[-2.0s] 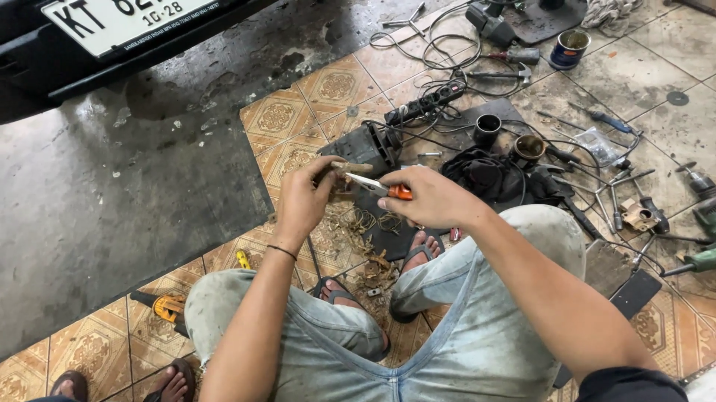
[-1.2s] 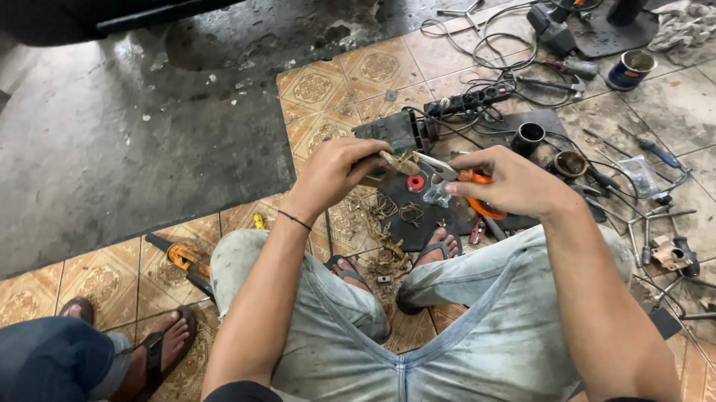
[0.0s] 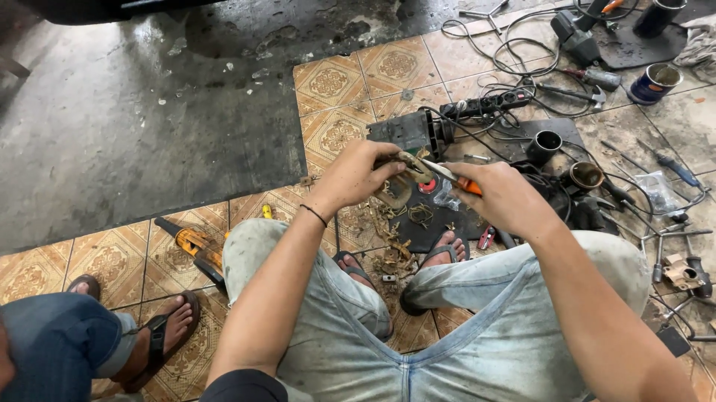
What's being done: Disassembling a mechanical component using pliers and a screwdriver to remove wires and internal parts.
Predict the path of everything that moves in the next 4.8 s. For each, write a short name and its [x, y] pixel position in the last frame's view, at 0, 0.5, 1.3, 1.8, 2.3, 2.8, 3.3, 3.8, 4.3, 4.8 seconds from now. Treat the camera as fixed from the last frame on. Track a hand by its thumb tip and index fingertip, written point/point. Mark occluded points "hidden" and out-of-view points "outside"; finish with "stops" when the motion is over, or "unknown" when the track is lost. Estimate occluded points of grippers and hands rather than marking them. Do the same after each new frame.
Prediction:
orange-handled needle-nose pliers: [465, 184] [455, 173] [459, 219] [474, 206] [482, 208] [460, 194] [460, 189] [463, 187] [453, 185] [448, 188]
brownish double-loop coil frame: [403, 176] [411, 167] [414, 212] [419, 211] [419, 185] [427, 167] [440, 161] [438, 161] [423, 159] [425, 161]
left hand: [398, 170]/[403, 162] [411, 169]/[414, 153] [410, 203]/[416, 193] [421, 195]/[422, 194] [416, 168]/[419, 174] [414, 152]/[418, 152] [423, 153]/[427, 150] [423, 152]/[426, 151] [418, 146]/[419, 140] [414, 145]/[419, 138]
right hand: [455, 198]/[445, 170] [444, 182]/[448, 173] [459, 231]/[472, 229] [474, 218]/[470, 219] [472, 216]/[481, 232] [453, 187]/[460, 206] [453, 181]/[458, 199] [456, 172]/[458, 194] [442, 168]/[441, 197] [435, 171]/[435, 191]

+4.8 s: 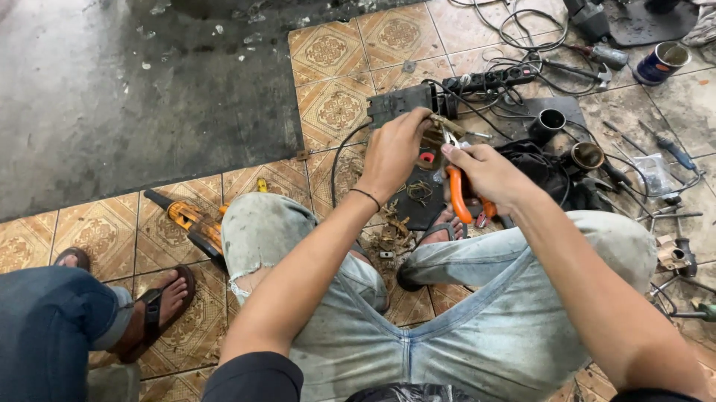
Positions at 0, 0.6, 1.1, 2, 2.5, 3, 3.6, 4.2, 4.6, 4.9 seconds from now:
orange-handled needle-nose pliers: [459, 168] [450, 170] [466, 173] [487, 204] [490, 180] [469, 185] [471, 181] [466, 176] [469, 174] [455, 192]
brownish double-loop coil frame: [436, 138] [430, 137] [426, 142] [427, 169] [427, 145] [442, 146] [446, 148] [444, 150] [442, 148] [426, 129]
left hand: [426, 121]/[431, 114] [421, 120]/[420, 120] [411, 123]/[411, 119] [426, 146]/[426, 151] [414, 130]/[416, 130] [427, 129]/[440, 102] [430, 130]/[447, 114] [429, 133]/[442, 118] [426, 128]/[431, 123] [404, 109]/[404, 112]
right hand: [446, 149]/[445, 171] [435, 154]/[438, 180] [460, 168]/[465, 189] [459, 194]/[490, 203] [489, 173]/[492, 188] [467, 174]/[471, 185] [462, 173]/[464, 187] [460, 167]/[463, 183] [462, 162]/[469, 185] [441, 196]/[449, 217]

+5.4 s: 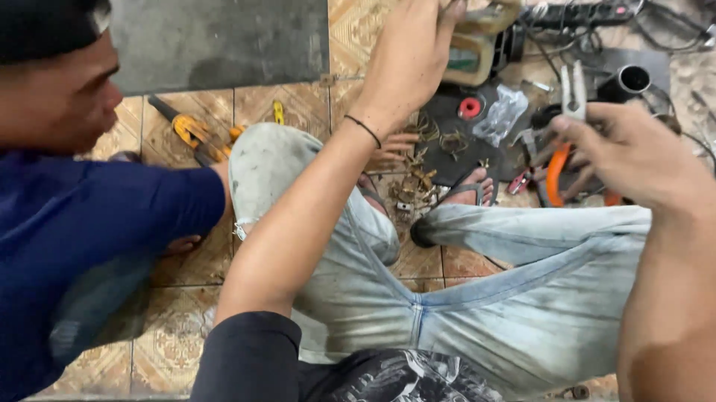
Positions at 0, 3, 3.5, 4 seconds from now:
brownish double-loop coil frame: [478, 40] hidden hidden [533, 33]

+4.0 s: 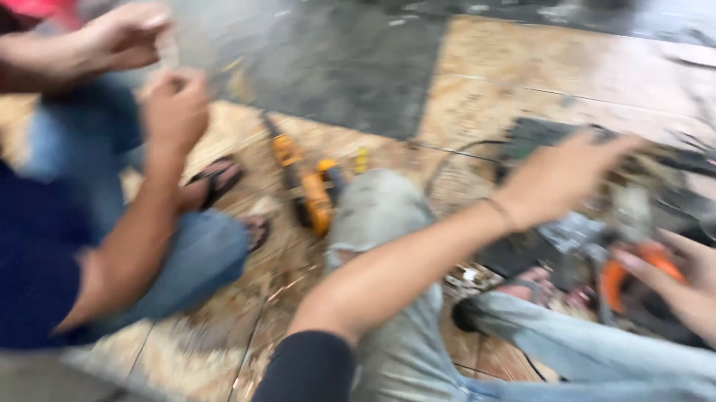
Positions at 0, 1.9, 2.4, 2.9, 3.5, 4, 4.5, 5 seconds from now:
orange-handled needle-nose pliers: hidden hidden hidden [640, 253] [627, 239] [606, 224] [602, 238] [681, 224]
brownish double-loop coil frame: [638, 179] [613, 202] [614, 211] [608, 202] [609, 189] [601, 174] [602, 167] [603, 177]
left hand: [601, 177]/[651, 144] [624, 183]/[627, 159] [616, 181]/[617, 166] [620, 166]/[613, 160] [611, 154]/[595, 156] [599, 163]/[582, 171] [601, 142]/[579, 144] [603, 148]/[584, 151]

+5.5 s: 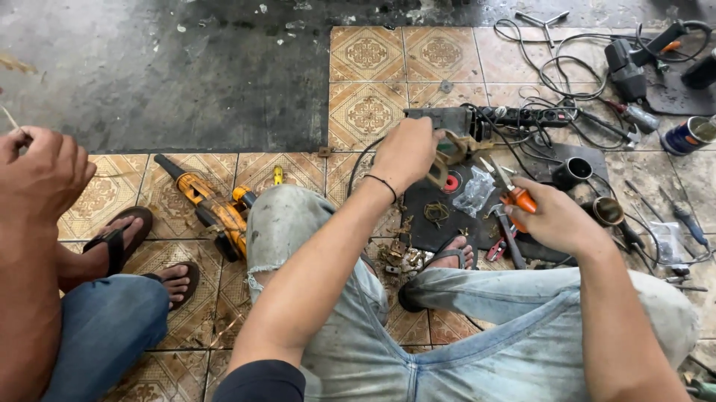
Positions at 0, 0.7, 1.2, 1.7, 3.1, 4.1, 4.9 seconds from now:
orange-handled needle-nose pliers: [519, 198] [493, 180] [491, 177] [517, 176] [507, 210] [501, 200] [504, 208]
brownish double-loop coil frame: [451, 159] [451, 161] [454, 163] [467, 169] [485, 159] [485, 168] [482, 173]
left hand: [438, 133]/[427, 146] [435, 142]/[425, 152] [452, 140]/[442, 135] [471, 147]/[478, 138] [478, 147]/[491, 142] [480, 150]/[492, 139] [471, 155]/[468, 153]
right hand: [513, 210]/[514, 189] [494, 193]/[484, 157] [482, 184]/[492, 167] [498, 180]/[509, 172] [499, 213]/[510, 233] [491, 196]/[491, 213] [498, 210]/[508, 233]

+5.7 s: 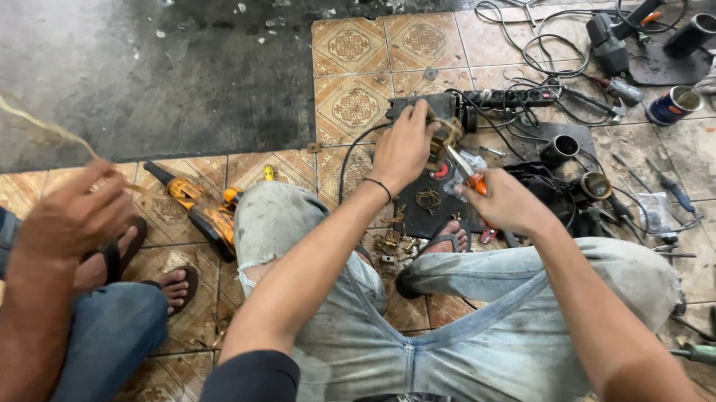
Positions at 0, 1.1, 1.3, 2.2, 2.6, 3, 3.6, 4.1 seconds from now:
orange-handled needle-nose pliers: [475, 182] [499, 172] [486, 165] [487, 168] [513, 163] [483, 176] [490, 170] [496, 175]
brownish double-loop coil frame: [441, 143] [437, 142] [433, 140] [429, 139] [427, 144] [423, 145] [425, 144] [442, 145]
left hand: [439, 120]/[433, 119] [429, 121]/[421, 121] [424, 117]/[417, 116] [419, 117]/[413, 112] [420, 128]/[411, 128] [418, 126]/[414, 118] [420, 125]/[415, 122] [439, 126]/[440, 117]
right hand: [461, 193]/[477, 209] [492, 185]/[487, 161] [481, 179]/[475, 149] [477, 183]/[474, 162] [503, 176]/[506, 168] [481, 191]/[472, 170] [491, 182]/[478, 159] [486, 188]/[488, 188]

